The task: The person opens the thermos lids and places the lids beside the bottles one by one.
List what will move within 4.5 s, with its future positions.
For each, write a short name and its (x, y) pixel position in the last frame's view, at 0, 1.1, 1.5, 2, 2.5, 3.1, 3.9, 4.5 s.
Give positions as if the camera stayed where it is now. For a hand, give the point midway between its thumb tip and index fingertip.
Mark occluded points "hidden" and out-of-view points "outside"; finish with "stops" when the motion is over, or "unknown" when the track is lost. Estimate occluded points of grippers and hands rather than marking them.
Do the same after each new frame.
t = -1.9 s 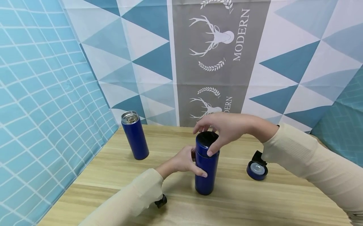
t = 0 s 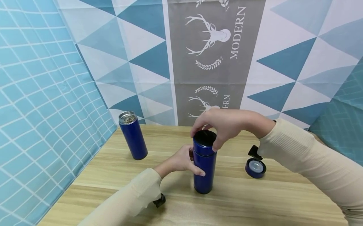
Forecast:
blue thermos bottle: (204, 171) (204, 171) (204, 171) (203, 171) (204, 171) (203, 171) (199, 161) (184, 146)
blue thermos lid with black top: (205, 140) (204, 140) (205, 140) (205, 140) (205, 140) (205, 140) (217, 125) (226, 147)
left hand: (203, 164) (203, 164) (203, 164) (203, 164) (203, 163) (202, 161) (197, 152) (181, 137)
right hand: (200, 144) (198, 143) (200, 143) (200, 142) (201, 141) (201, 143) (216, 128) (223, 148)

